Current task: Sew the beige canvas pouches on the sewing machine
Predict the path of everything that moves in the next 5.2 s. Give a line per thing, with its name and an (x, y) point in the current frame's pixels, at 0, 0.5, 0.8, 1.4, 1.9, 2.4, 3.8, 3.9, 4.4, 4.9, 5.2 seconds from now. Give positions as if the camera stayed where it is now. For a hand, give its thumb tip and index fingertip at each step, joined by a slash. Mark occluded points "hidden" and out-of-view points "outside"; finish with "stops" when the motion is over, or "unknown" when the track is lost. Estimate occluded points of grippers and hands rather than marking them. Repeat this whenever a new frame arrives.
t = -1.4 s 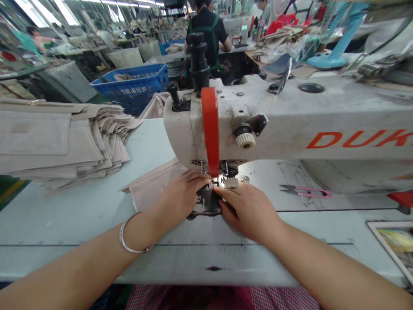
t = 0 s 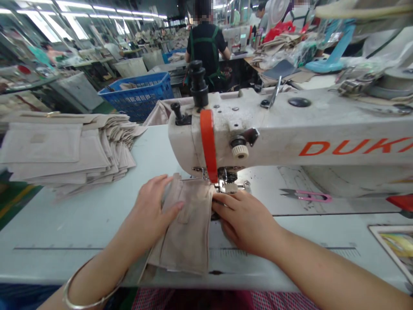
beige canvas zipper pouch: (186, 224) (189, 230) (183, 223) (187, 226) (188, 226) (189, 224) (188, 195) (189, 196) (191, 195) (191, 194) (191, 188)
left hand: (184, 202)/(178, 183) (158, 206)/(192, 213) (144, 244)/(152, 227) (195, 279)/(209, 270) (197, 285)/(210, 274) (201, 278)/(211, 274) (209, 222)/(219, 210) (210, 229)/(218, 222) (206, 226)/(215, 220) (208, 230)/(218, 227) (209, 224)/(218, 221)
right hand: (224, 219)/(209, 205) (221, 221)/(207, 201) (216, 250)/(216, 252) (216, 292)/(208, 283) (222, 291)/(214, 282) (224, 288)/(218, 281) (221, 244)/(211, 237) (223, 241)/(212, 235) (223, 240)/(216, 238) (222, 242)/(213, 237) (223, 238)/(214, 234)

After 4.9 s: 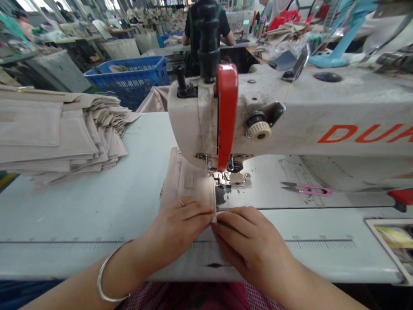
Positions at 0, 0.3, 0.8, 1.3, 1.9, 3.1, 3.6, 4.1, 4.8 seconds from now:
beige canvas zipper pouch: (189, 186) (189, 180) (186, 171) (182, 158) (178, 152) (176, 201) (175, 188) (177, 184) (174, 169)
left hand: (207, 224)/(218, 220) (208, 217)/(217, 214) (206, 198)/(213, 197) (207, 180)/(212, 181) (205, 175)/(210, 174) (210, 225)/(219, 213) (208, 205)/(216, 197) (206, 203)/(214, 195) (200, 192)/(211, 184)
right hand: (222, 235)/(212, 231) (222, 231)/(213, 227) (220, 216)/(211, 213) (220, 206)/(213, 198) (221, 200)/(214, 199) (228, 207)/(211, 200) (230, 199)/(215, 191) (230, 201)/(215, 194) (233, 189)/(228, 188)

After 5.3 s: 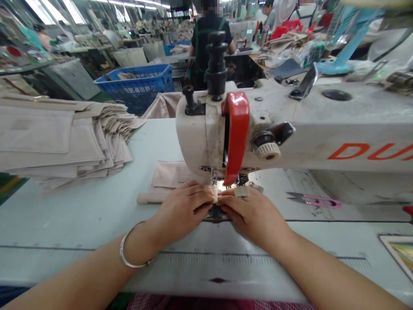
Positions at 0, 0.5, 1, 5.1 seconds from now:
left hand: (212, 204)/(217, 200) (214, 198)/(217, 197) (213, 189)/(216, 189) (153, 215)/(162, 210)
right hand: (225, 206)/(220, 204) (224, 202)/(219, 200) (227, 195)/(219, 196) (138, 286)/(148, 244)

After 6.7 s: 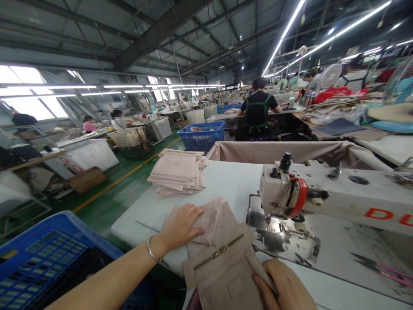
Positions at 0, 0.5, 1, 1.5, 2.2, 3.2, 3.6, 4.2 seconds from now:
beige canvas zipper pouch: hidden hidden hidden (228, 282) outside outside (236, 214) (238, 225)
beige canvas zipper pouch: (200, 224) (177, 188) (177, 165) (174, 164) stops
left hand: (204, 230)/(206, 212) (174, 162)/(170, 163) (191, 162)/(190, 161) (231, 255)/(233, 253) (256, 290)/(250, 268) (244, 263)/(242, 267) (267, 209)/(264, 204) (264, 230)/(272, 228)

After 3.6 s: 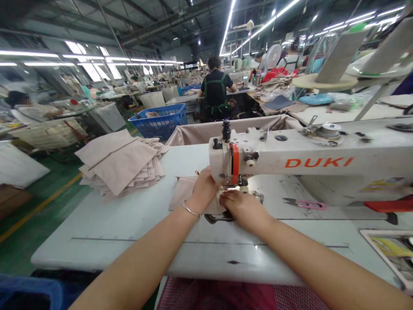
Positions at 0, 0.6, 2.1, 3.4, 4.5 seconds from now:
beige canvas zipper pouch: (197, 195) (198, 205) (201, 203) (203, 197) (202, 195)
left hand: (225, 184)/(222, 179) (222, 202)/(229, 199) (221, 208)/(229, 200) (225, 217)/(231, 214) (224, 211)/(233, 205)
right hand: (227, 207)/(219, 206) (230, 217)/(221, 213) (235, 213)/(235, 209) (239, 224)/(232, 224) (233, 218)/(230, 220)

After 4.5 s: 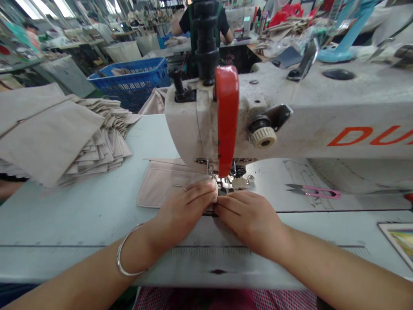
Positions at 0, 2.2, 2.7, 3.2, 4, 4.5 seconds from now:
beige canvas zipper pouch: (177, 184) hidden (171, 175) (172, 171) (172, 162) (169, 216)

